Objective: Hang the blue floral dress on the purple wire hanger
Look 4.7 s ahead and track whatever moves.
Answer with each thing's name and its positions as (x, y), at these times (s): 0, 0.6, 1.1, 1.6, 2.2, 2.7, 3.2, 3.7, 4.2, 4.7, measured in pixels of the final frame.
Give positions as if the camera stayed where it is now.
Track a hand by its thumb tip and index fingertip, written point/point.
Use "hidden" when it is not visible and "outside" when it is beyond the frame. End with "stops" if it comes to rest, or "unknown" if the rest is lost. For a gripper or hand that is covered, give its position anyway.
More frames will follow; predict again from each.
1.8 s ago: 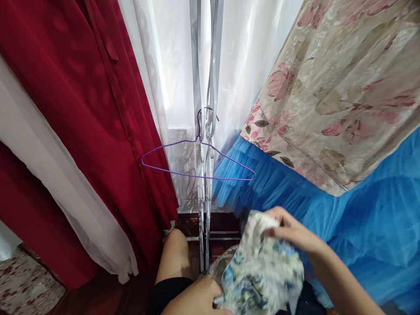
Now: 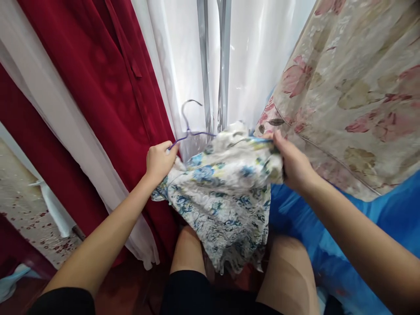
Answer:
blue floral dress: (222, 194) (156, 254) (206, 198) (216, 208) (213, 205) (227, 195) (229, 194) (225, 199) (224, 201) (235, 201)
purple wire hanger: (190, 144) (191, 196) (221, 146) (227, 154) stops
left hand: (177, 143)/(170, 156) (242, 175)/(242, 168) (175, 197)/(180, 190) (213, 242)/(205, 231) (205, 245)/(195, 237) (227, 234)/(223, 224) (234, 239)/(238, 241) (216, 211)/(217, 207) (210, 152)/(211, 155) (184, 198)/(186, 204)
right hand: (274, 134)/(254, 147) (236, 211)/(235, 178) (259, 182)/(262, 156) (252, 216)/(250, 226) (229, 218)/(233, 231) (230, 229)/(231, 242) (240, 215)/(237, 227) (231, 167)/(229, 176) (227, 179)/(230, 190) (244, 217)/(244, 227)

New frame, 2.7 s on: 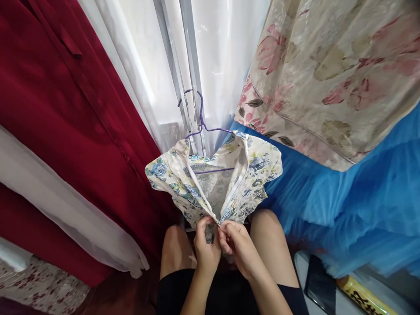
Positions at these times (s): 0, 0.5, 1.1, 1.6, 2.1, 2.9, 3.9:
blue floral dress: (213, 188) (214, 187) (209, 196) (208, 197) (222, 193) (249, 265) (196, 191)
left hand: (218, 228)/(213, 219) (225, 232)/(229, 233) (203, 208)/(204, 203) (182, 143)/(186, 148) (167, 199)/(170, 205) (254, 268)/(258, 240) (171, 165)/(175, 164)
right hand: (220, 224)/(222, 237) (228, 208)/(226, 221) (211, 158)/(210, 168) (210, 172)/(215, 183) (233, 208)/(233, 218) (248, 286)/(235, 256) (224, 173)/(224, 175)

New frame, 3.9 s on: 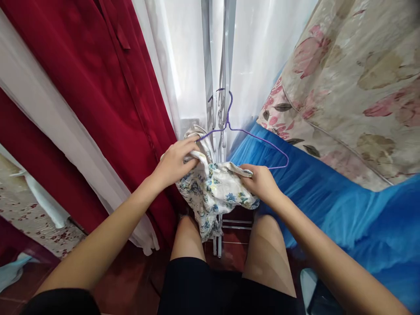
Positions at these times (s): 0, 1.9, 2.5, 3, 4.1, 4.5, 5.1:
blue floral dress: (211, 186) hidden hidden (206, 204) (209, 191) (212, 191) (219, 188)
purple wire hanger: (228, 145) hidden hidden (208, 145) stops

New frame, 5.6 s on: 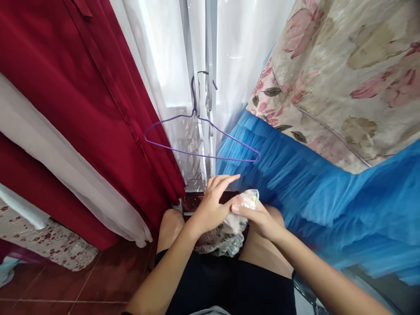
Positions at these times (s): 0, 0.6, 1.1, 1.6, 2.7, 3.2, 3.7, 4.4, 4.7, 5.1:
blue floral dress: (228, 227) (235, 182) (204, 195) (206, 175) (128, 245) (198, 174) (212, 190) (217, 182) (220, 175) (217, 173)
purple wire hanger: (198, 136) (198, 136) (198, 136) (197, 127) (132, 178) (228, 120) (212, 131) stops
left hand: (242, 196)/(246, 184) (203, 192)/(199, 197) (165, 190)/(162, 194) (147, 134)/(150, 129) (170, 131)/(169, 150) (138, 160)/(164, 154) (189, 205)/(184, 197) unknown
right hand: (232, 206)/(229, 206) (233, 125)/(242, 127) (225, 145)/(224, 145) (231, 133)/(229, 135) (202, 207)/(195, 159) (255, 162)/(269, 139) (272, 172)/(294, 149) (222, 214)/(220, 226) (223, 178)/(226, 193) (224, 133)/(219, 139)

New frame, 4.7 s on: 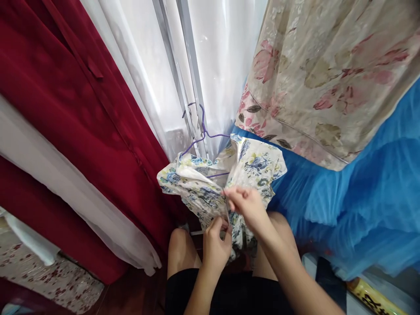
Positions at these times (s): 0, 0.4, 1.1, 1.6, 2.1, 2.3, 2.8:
blue floral dress: (220, 188) (215, 187) (215, 184) (234, 202) (258, 252) (252, 246) (198, 205)
left hand: (228, 227)/(229, 232) (227, 218)/(229, 218) (153, 181)/(151, 184) (212, 205)/(217, 203) (250, 246)/(258, 233) (222, 249)/(215, 251) (153, 182)/(159, 175)
right hand: (221, 191)/(226, 205) (215, 153)/(213, 158) (213, 189)/(219, 195) (245, 218)/(250, 205) (253, 236)/(250, 232) (258, 219)/(261, 220) (224, 166)/(223, 170)

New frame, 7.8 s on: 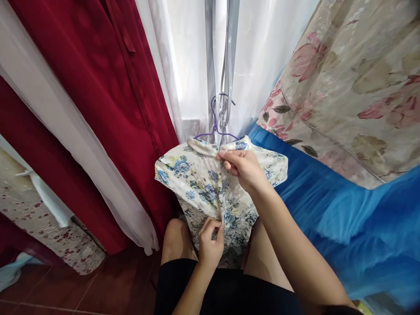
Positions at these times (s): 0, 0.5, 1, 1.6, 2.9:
blue floral dress: (218, 192) (220, 193) (214, 176) (230, 228) (218, 196)
left hand: (221, 226)/(222, 233) (218, 158)/(222, 153) (133, 140)/(141, 152) (232, 195)/(235, 201) (185, 178)/(176, 190)
right hand: (221, 151)/(228, 166) (224, 159)/(225, 166) (222, 187)/(227, 194) (234, 237)/(232, 232) (231, 141)/(236, 148)

